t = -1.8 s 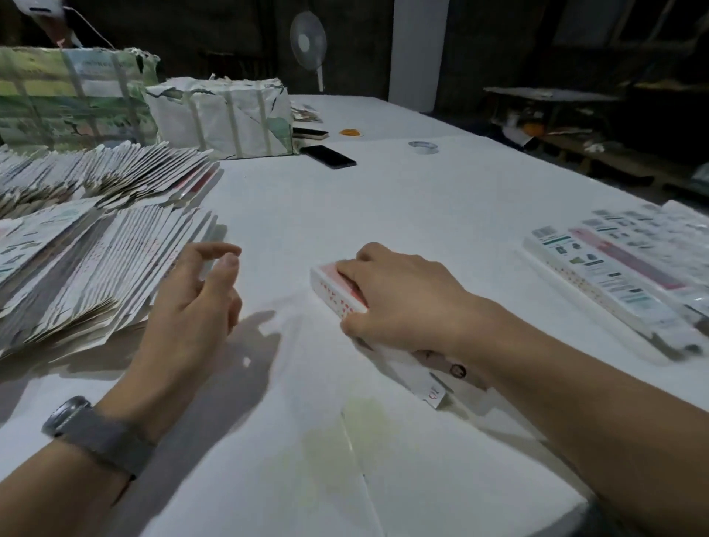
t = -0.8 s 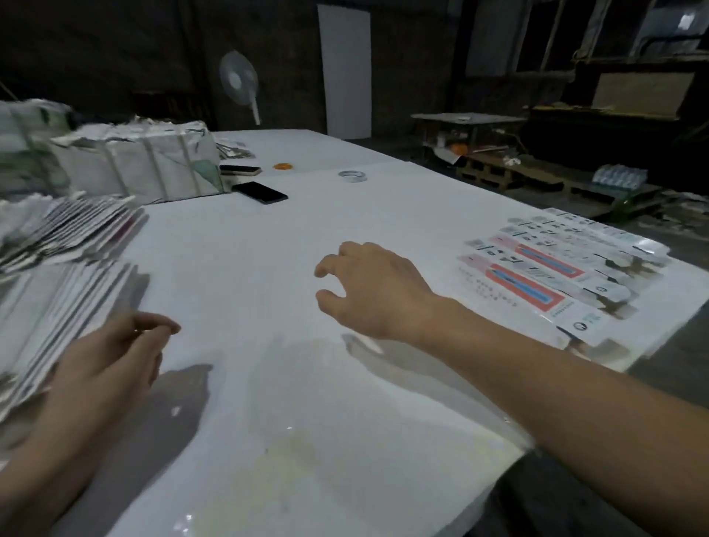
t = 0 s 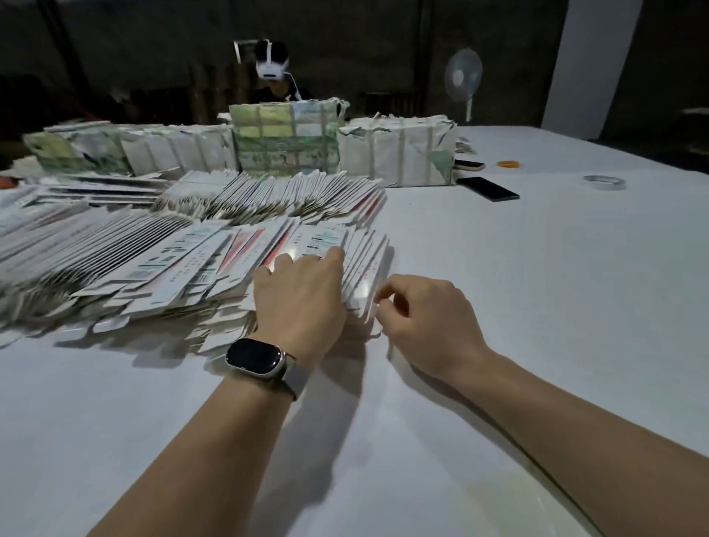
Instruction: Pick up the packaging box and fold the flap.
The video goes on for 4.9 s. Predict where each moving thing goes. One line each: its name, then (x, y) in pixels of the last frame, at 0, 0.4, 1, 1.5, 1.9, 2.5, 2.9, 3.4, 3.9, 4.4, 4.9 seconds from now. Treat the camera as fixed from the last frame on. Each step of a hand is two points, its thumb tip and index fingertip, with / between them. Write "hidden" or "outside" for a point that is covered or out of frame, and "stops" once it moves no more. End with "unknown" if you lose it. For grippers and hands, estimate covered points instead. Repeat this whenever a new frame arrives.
white and pink toothbrush box: (318, 248) (408, 245) (464, 339) (477, 338) (476, 349) (479, 359) (463, 359) (469, 372) (470, 377) (487, 384) (488, 389)
left hand: (318, 278)/(336, 248) (379, 251)/(393, 212) (441, 281)/(457, 277) (515, 328)/(463, 282) (507, 329)/(475, 287) (473, 293)/(483, 295) (448, 271)/(466, 297) (448, 281)/(458, 248) (436, 289)/(458, 261) (447, 292)/(468, 261) (460, 305)/(482, 276)
right hand: (381, 298)/(376, 307) (413, 251)/(422, 244) (462, 285)/(477, 239) (512, 279)/(493, 235) (496, 281)/(488, 244) (487, 278)/(502, 235) (483, 290)/(487, 234) (481, 293)/(477, 239) (486, 303)/(479, 259) (495, 293)/(483, 256) (504, 300)/(502, 270)

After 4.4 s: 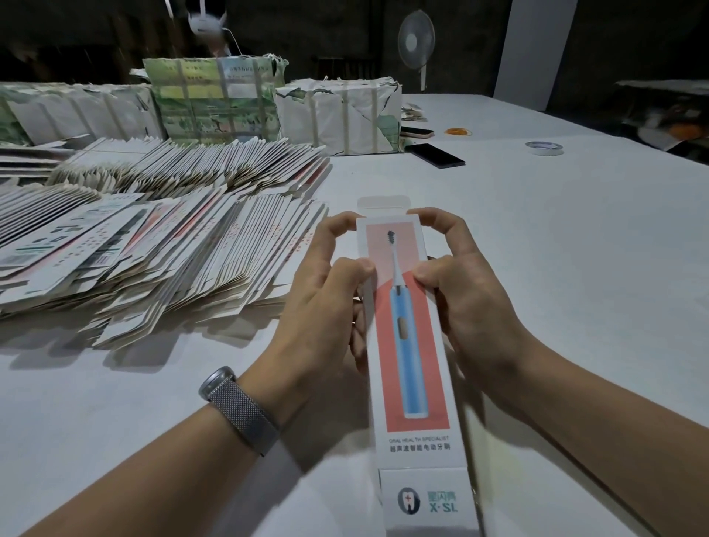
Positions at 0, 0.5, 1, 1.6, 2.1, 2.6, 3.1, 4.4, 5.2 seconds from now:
white and pink toothbrush box: (408, 354) (412, 360) (416, 363) (445, 372) (439, 378) (433, 381) (450, 387) (436, 374) (437, 374)
left hand: (366, 260)/(385, 224) (383, 273)/(402, 240) (381, 269)/(383, 234) (405, 292)/(404, 249) (398, 292)/(410, 257) (401, 295)/(417, 259) (400, 304)/(419, 254) (398, 289)/(409, 249) (408, 285)/(410, 243)
right hand: (416, 258)/(404, 218) (426, 265)/(425, 233) (423, 253)/(420, 209) (425, 225)/(423, 247) (421, 245)/(404, 266) (414, 251)/(420, 281) (417, 251)/(420, 281) (439, 220)/(427, 238) (441, 219)/(433, 265)

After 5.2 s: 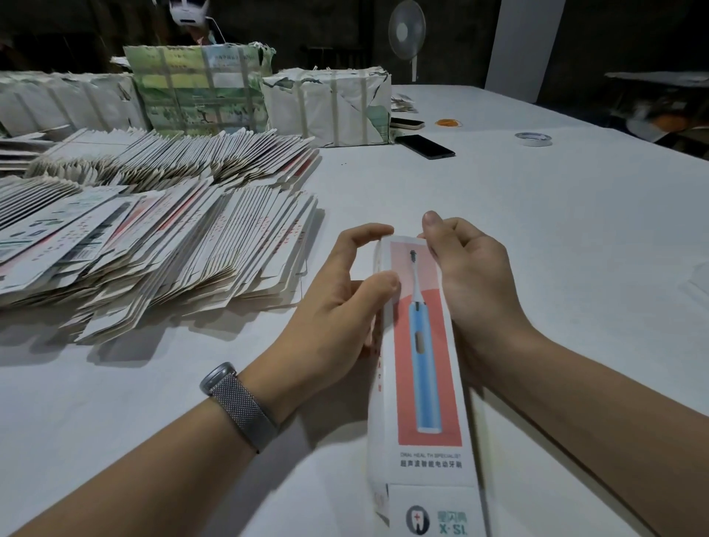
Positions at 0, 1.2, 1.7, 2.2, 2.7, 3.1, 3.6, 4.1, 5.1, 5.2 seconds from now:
white and pink toothbrush box: (421, 360) (537, 316) outside outside hidden hidden hidden hidden hidden hidden
white and pink toothbrush box: hidden hidden hidden hidden hidden (190, 210) (300, 228) (362, 230) (362, 302) (360, 309)
left hand: (395, 274)/(397, 232) (329, 245)/(339, 212) (319, 278)/(324, 263) (354, 270)/(373, 265) (293, 238)/(305, 237) (222, 240)/(213, 210) (282, 237)/(312, 191) (279, 251)/(283, 207) (328, 218)/(365, 208) (305, 212)/(389, 224)
right hand: (428, 208)/(420, 254) (473, 283)/(472, 269) outside/(704, 271) (562, 262)/(550, 239) (323, 271)/(314, 249) (324, 281)/(306, 264) (328, 274)/(313, 258) (387, 218)/(432, 162) (360, 254)/(390, 183) (360, 256)/(380, 190)

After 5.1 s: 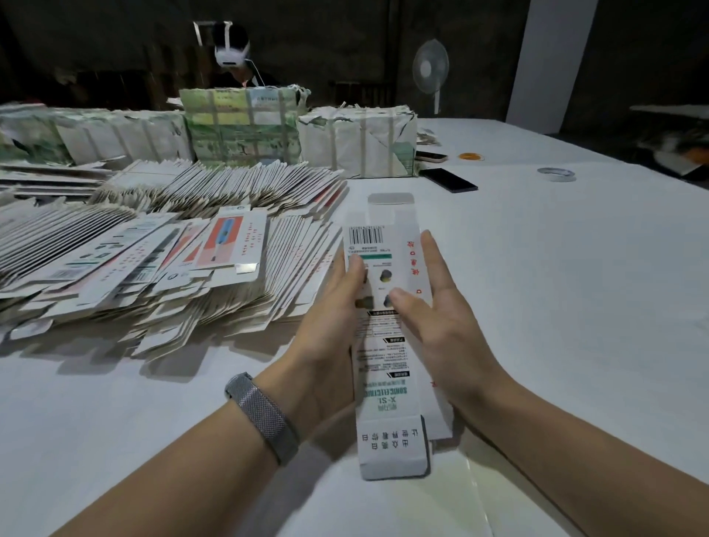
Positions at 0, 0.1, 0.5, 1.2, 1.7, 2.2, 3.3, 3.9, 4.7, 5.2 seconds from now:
white and pink toothbrush box: (391, 332) (389, 339) (389, 354) (395, 349) (412, 359) (415, 370) (419, 391) (418, 395) (430, 401) (434, 407)
left hand: (362, 253)/(396, 245) (342, 247)/(418, 261) (336, 245)/(418, 273) (374, 245)/(403, 257) (387, 256)/(369, 219) (394, 265)/(394, 245) (401, 275)/(396, 244) (406, 276)/(398, 259) (417, 286)/(418, 272) (425, 295)/(425, 277)
right hand: (391, 287)/(420, 223) (391, 289)/(411, 229) (387, 297)/(392, 245) (398, 294)/(401, 225) (405, 288)/(409, 217) (413, 281)/(406, 232) (409, 283)/(406, 258) (408, 285)/(401, 280) (414, 266)/(416, 274) (421, 278)/(422, 281)

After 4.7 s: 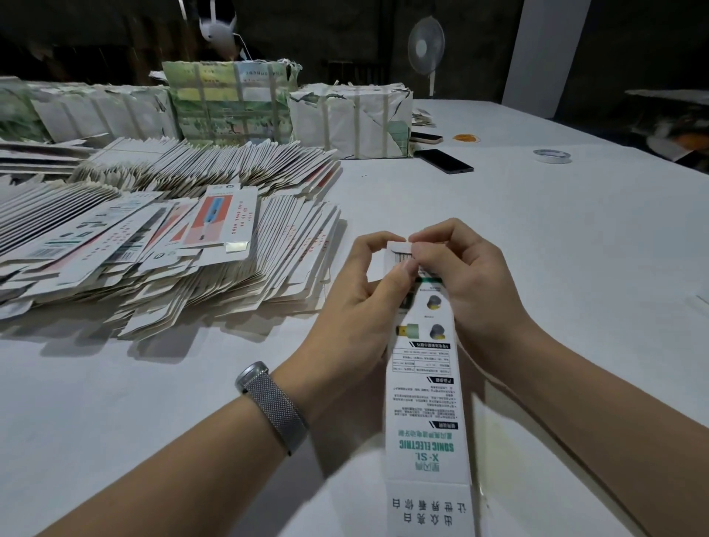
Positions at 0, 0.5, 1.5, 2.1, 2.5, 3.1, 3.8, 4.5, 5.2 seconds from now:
white and pink toothbrush box: (425, 379) (433, 384) (432, 387) (425, 383) (417, 372) (422, 369) (410, 353) (669, 361) (708, 287)
left hand: (413, 262)/(414, 249) (421, 272)/(421, 254) (424, 277)/(418, 253) (424, 269)/(406, 255) (410, 255)/(390, 245) (404, 257)/(391, 246) (352, 230)/(359, 229) (363, 249)/(395, 248) (370, 265)/(385, 262)
right hand: (410, 243)/(413, 251) (417, 255)/(419, 258) (421, 252)/(414, 255) (426, 244)/(408, 250) (432, 254)/(430, 240) (417, 253)/(424, 249) (364, 282)/(389, 217) (569, 302)/(586, 293) (567, 270)/(558, 248)

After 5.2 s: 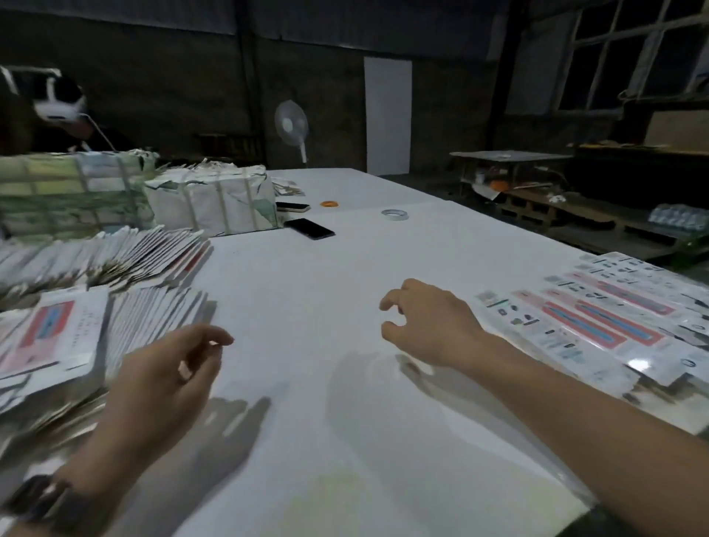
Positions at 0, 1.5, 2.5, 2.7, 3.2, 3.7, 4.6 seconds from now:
white and pink toothbrush box: hidden (239, 361) (227, 400) (225, 401) (212, 401) (219, 399) (232, 409)
left hand: (218, 351)/(230, 346) (244, 340)/(253, 314) (249, 364)/(247, 323) (246, 363)/(241, 316) (222, 344)/(264, 345) (191, 327)/(255, 331) (218, 330)/(218, 302)
right hand: (381, 318)/(377, 300) (250, 360)/(258, 290) (223, 366)/(227, 318) (224, 368)/(221, 321) (227, 358)/(221, 317) (214, 378)/(213, 327) (243, 347)/(242, 297)

